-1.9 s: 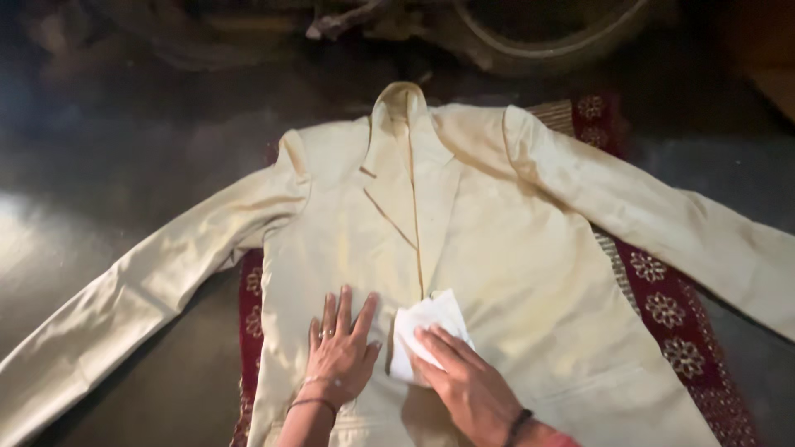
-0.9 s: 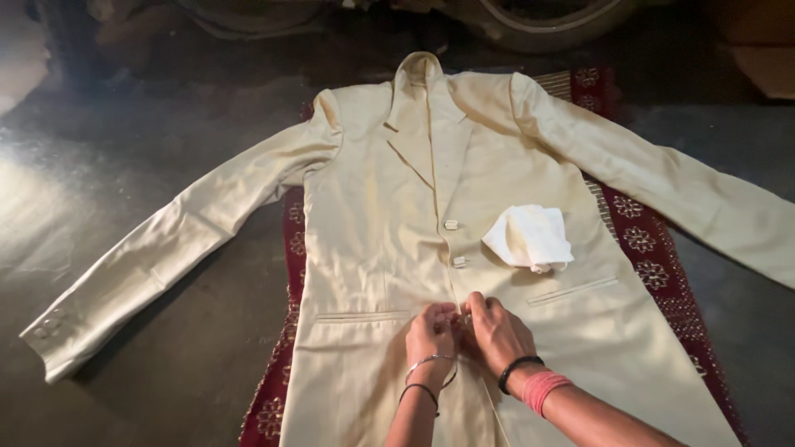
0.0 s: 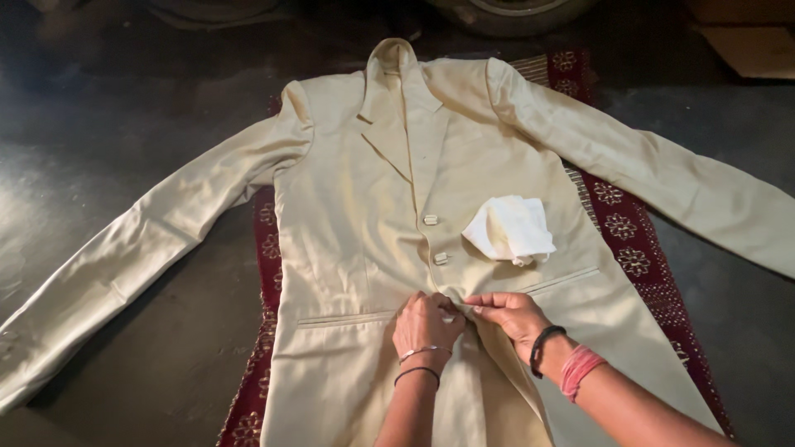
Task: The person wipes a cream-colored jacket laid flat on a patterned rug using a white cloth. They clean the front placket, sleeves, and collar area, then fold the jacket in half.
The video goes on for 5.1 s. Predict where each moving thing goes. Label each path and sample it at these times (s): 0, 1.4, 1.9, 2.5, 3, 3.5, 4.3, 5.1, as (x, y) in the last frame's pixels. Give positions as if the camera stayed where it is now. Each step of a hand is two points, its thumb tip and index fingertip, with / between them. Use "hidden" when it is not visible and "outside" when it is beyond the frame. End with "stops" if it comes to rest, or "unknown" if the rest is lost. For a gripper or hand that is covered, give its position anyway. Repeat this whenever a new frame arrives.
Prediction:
left hand: (459, 317)/(452, 310) (477, 320)/(460, 287) (464, 312)/(458, 296) (459, 317)/(462, 299) (458, 321)/(449, 299) (466, 323)/(465, 306) (471, 301)/(458, 305) (472, 305)/(449, 306)
right hand: (473, 307)/(465, 302) (487, 305)/(483, 309) (478, 302)/(476, 290) (474, 301)/(483, 296) (465, 295)/(468, 297) (481, 298)/(484, 304) (476, 300)/(486, 305) (473, 310)/(476, 313)

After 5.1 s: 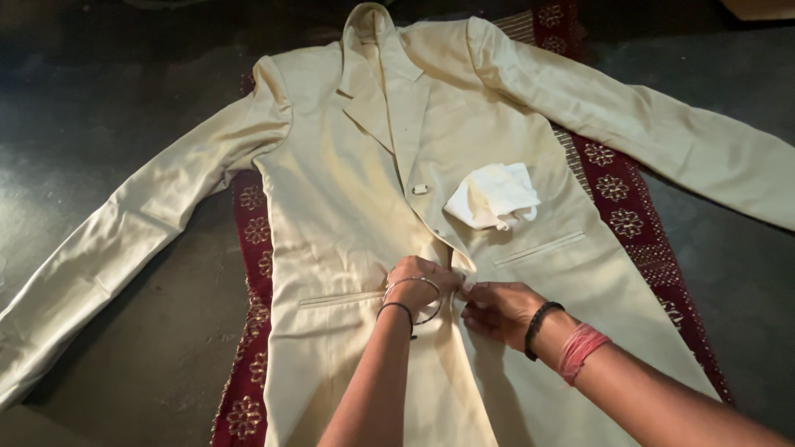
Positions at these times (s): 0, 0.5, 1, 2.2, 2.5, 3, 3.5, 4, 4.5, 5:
left hand: (466, 287)/(443, 289) (463, 277)/(445, 283) (467, 277)/(442, 284) (463, 278)/(451, 279) (459, 277)/(448, 286) (461, 274)/(446, 283) (463, 284)/(456, 291) (448, 265)/(443, 283) (456, 272)/(448, 281) (457, 270)/(449, 283)

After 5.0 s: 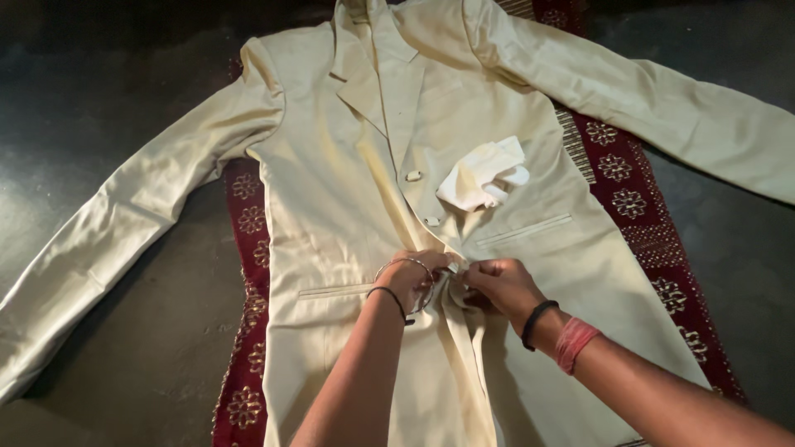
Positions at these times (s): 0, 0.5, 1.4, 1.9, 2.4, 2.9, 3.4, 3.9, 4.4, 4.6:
cream satin jacket: (421, 207) (421, 206) (416, 201) (414, 194) (412, 194) (415, 197) (418, 199) (415, 198) (416, 193) (416, 190)
left hand: (452, 258)/(444, 270) (445, 256)/(436, 266) (433, 248)/(416, 226) (418, 232)/(419, 217) (409, 241)/(415, 228) (407, 235)/(415, 224) (417, 231)/(423, 218) (419, 211)/(419, 210) (433, 194)/(418, 217) (437, 193)/(419, 208)
right hand: (463, 272)/(460, 283) (476, 266)/(481, 279) (445, 223)/(449, 220) (433, 204)/(451, 218) (432, 218)/(431, 214) (427, 214)/(426, 212) (437, 218)/(442, 216) (442, 214)/(445, 218) (435, 213)/(433, 220) (439, 206)/(440, 217)

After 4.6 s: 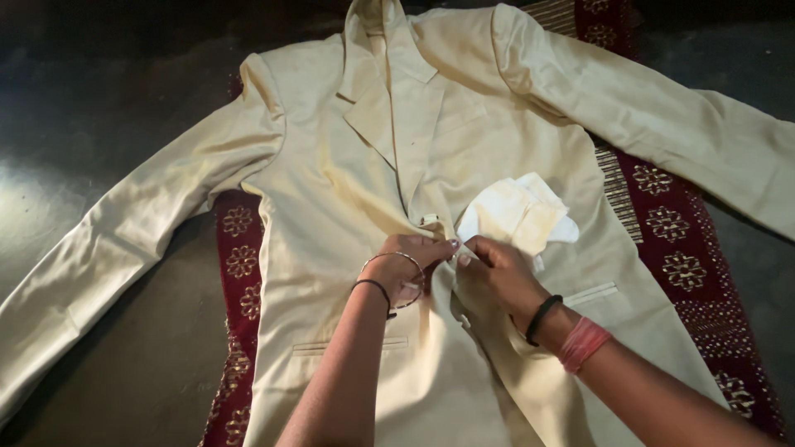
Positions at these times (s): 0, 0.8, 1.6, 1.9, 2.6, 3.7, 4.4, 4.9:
left hand: (457, 241)/(435, 258) (452, 246)/(445, 251) (451, 243)/(448, 246) (448, 239)/(441, 249) (442, 230)/(443, 237) (459, 276)/(455, 252) (453, 271)/(441, 251) (455, 273)/(451, 251)
right hand: (460, 257)/(460, 270) (451, 268)/(450, 267) (457, 268)/(448, 260) (451, 266)/(448, 265) (454, 264)/(451, 260) (466, 251)/(452, 230) (462, 254)/(453, 239) (459, 246)/(450, 237)

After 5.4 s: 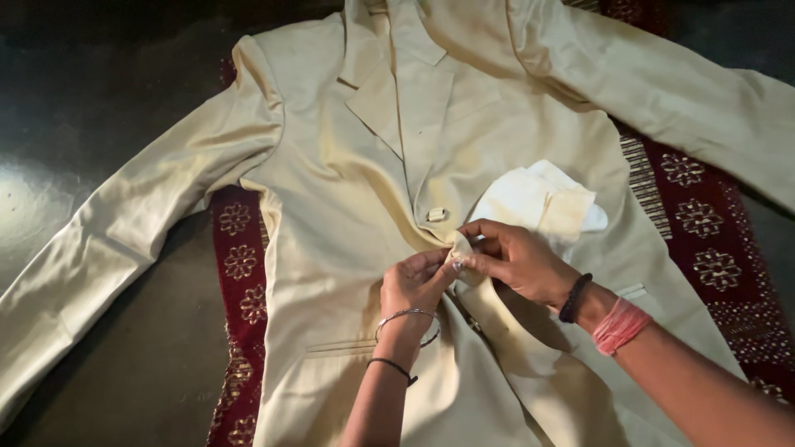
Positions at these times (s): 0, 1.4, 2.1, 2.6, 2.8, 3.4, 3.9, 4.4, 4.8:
cream satin jacket: (440, 232) (439, 233) (439, 229) (436, 232) (435, 232) (442, 236) (442, 248) (441, 248) (432, 236)
left hand: (458, 262)/(453, 251) (468, 244)/(455, 251) (456, 237)/(449, 249) (457, 239)/(448, 250) (449, 240)/(446, 255) (464, 259)/(455, 253) (482, 261)/(474, 246) (469, 274)/(461, 259) (456, 262)/(456, 253)
right hand: (466, 259)/(456, 240) (470, 268)/(465, 271) (460, 259)/(459, 258) (464, 259)/(458, 260) (462, 267)/(460, 258) (462, 269)/(463, 276) (464, 264)/(479, 269) (475, 274)/(479, 275) (474, 264)/(478, 265)

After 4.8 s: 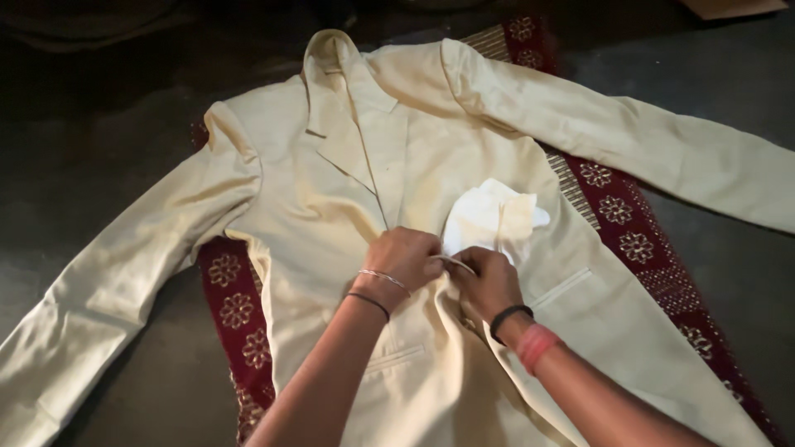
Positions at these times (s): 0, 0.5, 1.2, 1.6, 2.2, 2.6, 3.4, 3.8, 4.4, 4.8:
left hand: (436, 266)/(435, 259) (437, 265)/(433, 261) (428, 267)/(428, 259) (429, 270)/(426, 267) (436, 294)/(416, 283) (425, 271)/(419, 270) (427, 277)/(422, 282) (435, 264)/(424, 272) (443, 247)/(437, 262) (427, 300)/(429, 264)
right hand: (451, 268)/(454, 269) (455, 267)/(456, 271) (452, 276)/(455, 283) (452, 284)/(450, 281) (453, 282)/(449, 273) (448, 279)/(444, 265) (447, 282)/(447, 277) (450, 282)/(450, 262) (449, 276)/(454, 269) (463, 268)/(467, 274)

